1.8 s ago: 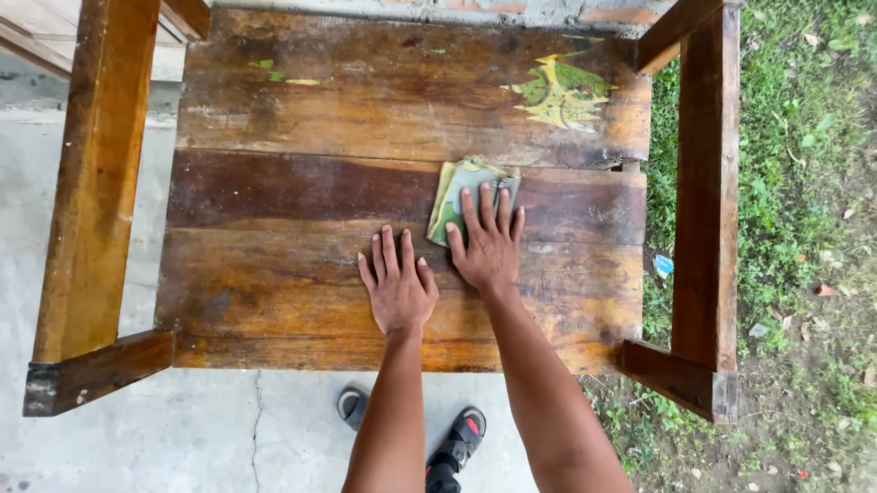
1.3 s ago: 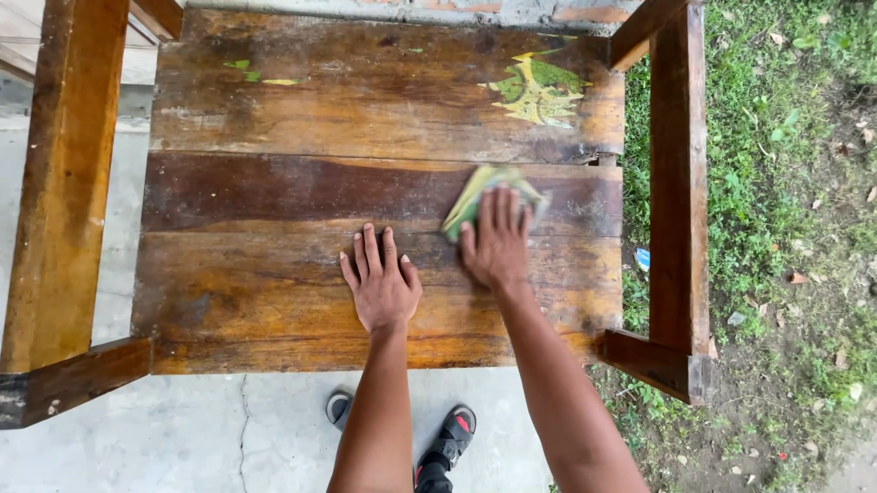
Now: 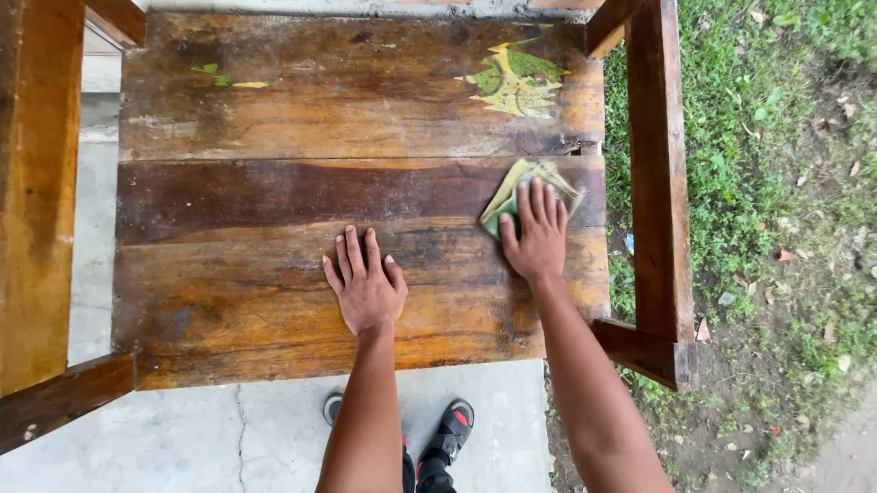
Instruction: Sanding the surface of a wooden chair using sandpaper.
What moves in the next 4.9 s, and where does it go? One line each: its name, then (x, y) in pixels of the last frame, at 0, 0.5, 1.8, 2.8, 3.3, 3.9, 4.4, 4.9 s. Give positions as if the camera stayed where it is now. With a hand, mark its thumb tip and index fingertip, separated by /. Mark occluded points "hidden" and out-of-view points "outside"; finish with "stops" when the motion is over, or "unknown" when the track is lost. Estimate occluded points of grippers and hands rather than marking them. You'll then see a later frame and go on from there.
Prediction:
folded green and yellow sandpaper: (530, 200) (554, 207) (480, 215) (480, 201) (554, 204) (504, 231) (562, 231) (418, 230)
right hand: (509, 217)/(528, 183) (524, 216)/(549, 189) (457, 234)/(468, 198) (457, 222)/(466, 186) (527, 211)/(553, 186) (478, 247)/(492, 214) (540, 231)/(569, 210) (398, 257)/(408, 220)

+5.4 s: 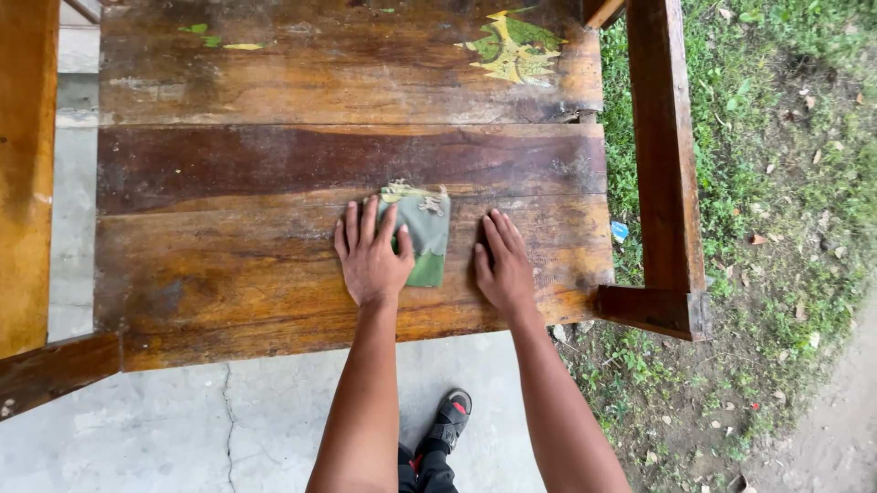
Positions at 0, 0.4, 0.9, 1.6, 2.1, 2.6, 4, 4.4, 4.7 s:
folded green and yellow sandpaper: (412, 234) (411, 228) (425, 217) (417, 217) (437, 210) (584, 206) (564, 237) (555, 242) (554, 244)
left hand: (400, 227)/(393, 204) (393, 231)/(379, 203) (410, 228)/(397, 210) (416, 232)/(403, 209) (459, 236)/(441, 198) (565, 239)/(589, 212) (508, 272)/(496, 240) (510, 276)/(501, 244) (439, 277)/(430, 249)
right hand: (477, 245)/(483, 214) (423, 256)/(432, 219) (438, 249)/(445, 215) (548, 243)/(573, 215) (551, 239)/(579, 213) (570, 240)/(598, 219) (548, 244)/(573, 225) (542, 250)/(567, 226) (540, 250)/(567, 227)

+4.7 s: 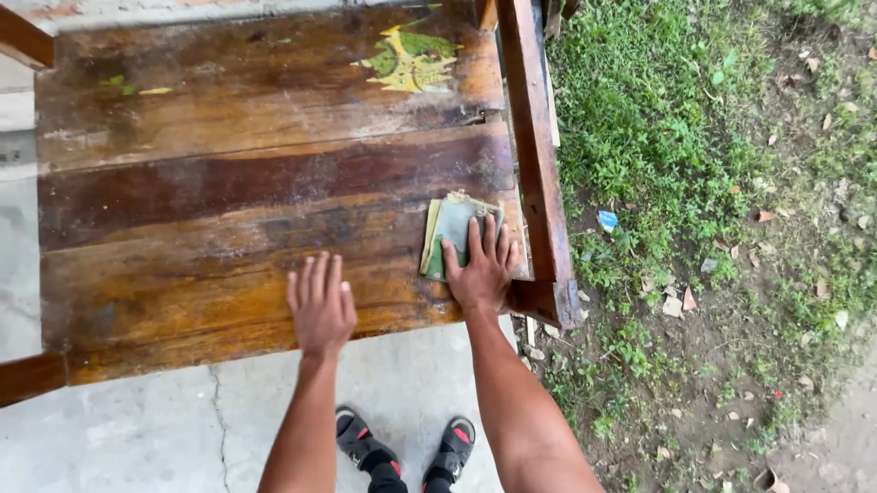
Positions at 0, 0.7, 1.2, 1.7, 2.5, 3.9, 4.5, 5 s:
folded green and yellow sandpaper: (462, 237) (405, 258) (412, 250) (440, 263) (402, 253) (473, 247) (484, 187) (481, 188)
left hand: (346, 280)/(337, 254) (329, 283)/(320, 257) (332, 279)/(318, 255) (330, 276)/(319, 255) (332, 277)/(322, 248) (329, 273)/(326, 249) stops
right hand: (446, 244)/(475, 219) (382, 282)/(387, 245) (384, 270)/(397, 237) (415, 278)/(431, 246) (377, 273)/(389, 239) (448, 261)/(466, 230) (461, 202)/(482, 173) (462, 199)/(482, 168)

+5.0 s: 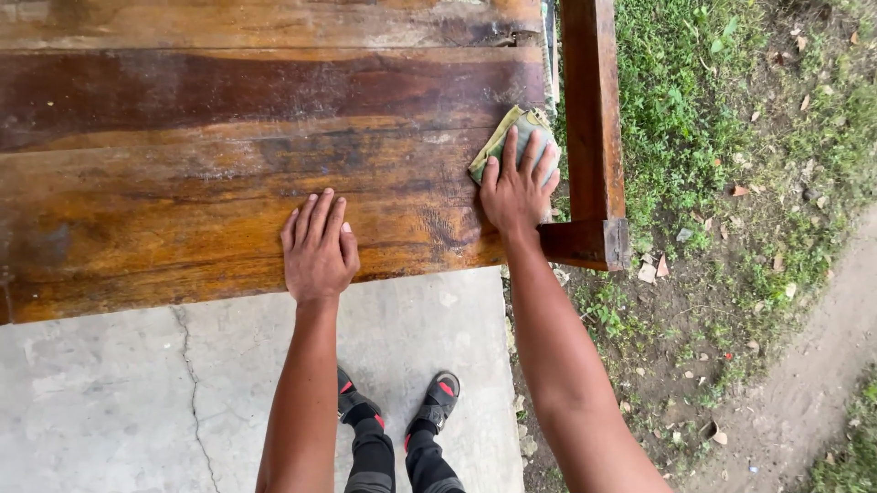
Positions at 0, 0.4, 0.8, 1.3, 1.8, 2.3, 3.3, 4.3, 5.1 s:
folded green and yellow sandpaper: (514, 151) (516, 178) (503, 207) (497, 175) (490, 175) (410, 206) (246, 198) (207, 176) (306, 218)
left hand: (344, 225)/(341, 202) (345, 227)/(343, 202) (337, 229)/(326, 199) (337, 234)/(327, 207) (335, 235)/(323, 208) (340, 243)/(324, 208) (262, 234)/(245, 190) (240, 197)/(215, 155) (340, 246)/(329, 205)
right hand: (493, 160)/(517, 129) (487, 192)/(507, 159) (476, 221)/(491, 186) (468, 188)/(489, 154) (463, 186)/(483, 152) (379, 228)/(394, 189) (373, 216)/(385, 194) (363, 215)/(377, 193) (349, 219)/(370, 196)

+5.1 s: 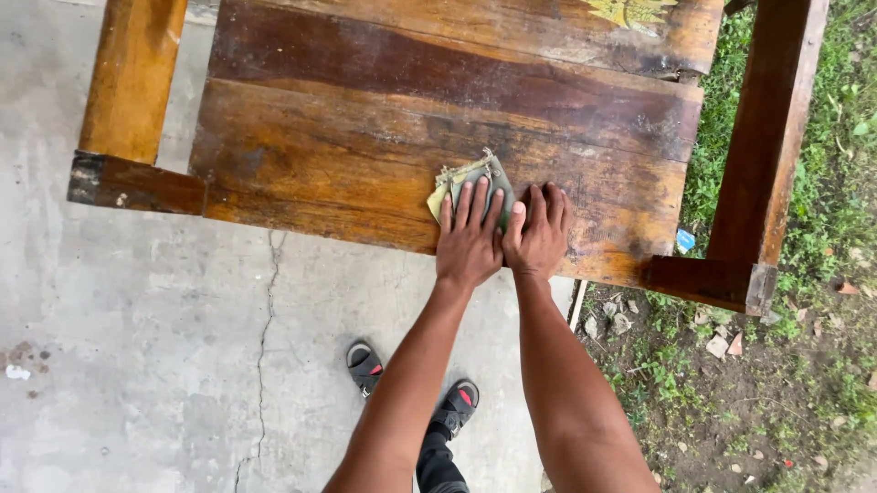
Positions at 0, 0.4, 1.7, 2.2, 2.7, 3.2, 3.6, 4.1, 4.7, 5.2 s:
folded green and yellow sandpaper: (471, 194) (396, 197) (477, 204) (561, 239) (622, 265) (598, 255) (632, 272) (614, 264) (535, 247) (448, 233)
left hand: (496, 226)/(495, 188) (416, 215)/(408, 180) (492, 250)/(480, 195) (498, 248)/(494, 198) (496, 241)/(491, 202) (496, 238)/(490, 200) (495, 240)/(490, 202) (496, 241)/(490, 202) (435, 256)/(459, 220) (316, 259)/(323, 226)
right hand: (519, 203)/(535, 187) (524, 206)/(536, 189) (501, 219)/(511, 186) (545, 258)/(561, 227) (630, 283)/(650, 267) (614, 259)/(621, 260) (642, 273)/(646, 269) (625, 271)/(636, 265) (543, 252)/(557, 245) (457, 241)/(467, 234)

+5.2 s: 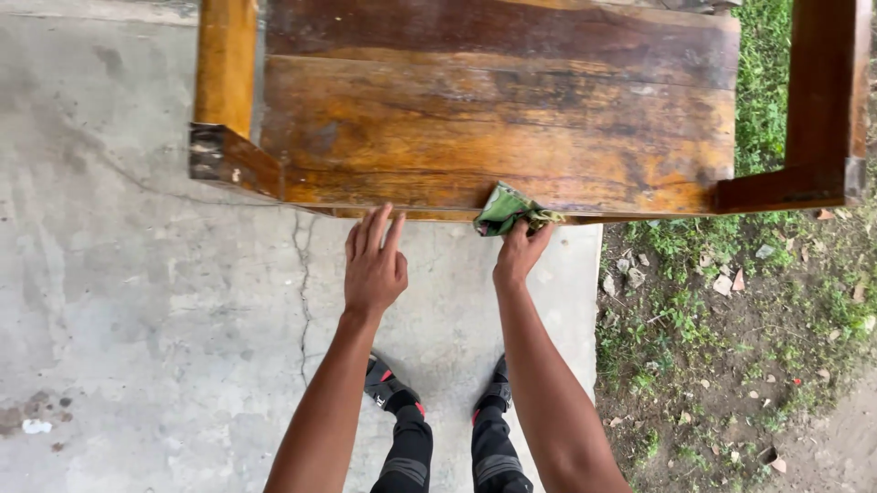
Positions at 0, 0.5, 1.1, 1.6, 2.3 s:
folded green and yellow sandpaper: (513, 211) (347, 209) (402, 215) (328, 209) (471, 210)
left hand: (397, 250)/(404, 216) (334, 223)/(323, 207) (391, 217)/(376, 210) (305, 208)/(297, 205) (449, 210)/(443, 208)
right hand: (522, 218)/(531, 210) (354, 216)/(353, 216) (402, 224)/(401, 216) (323, 220)/(332, 213) (472, 212)/(468, 211)

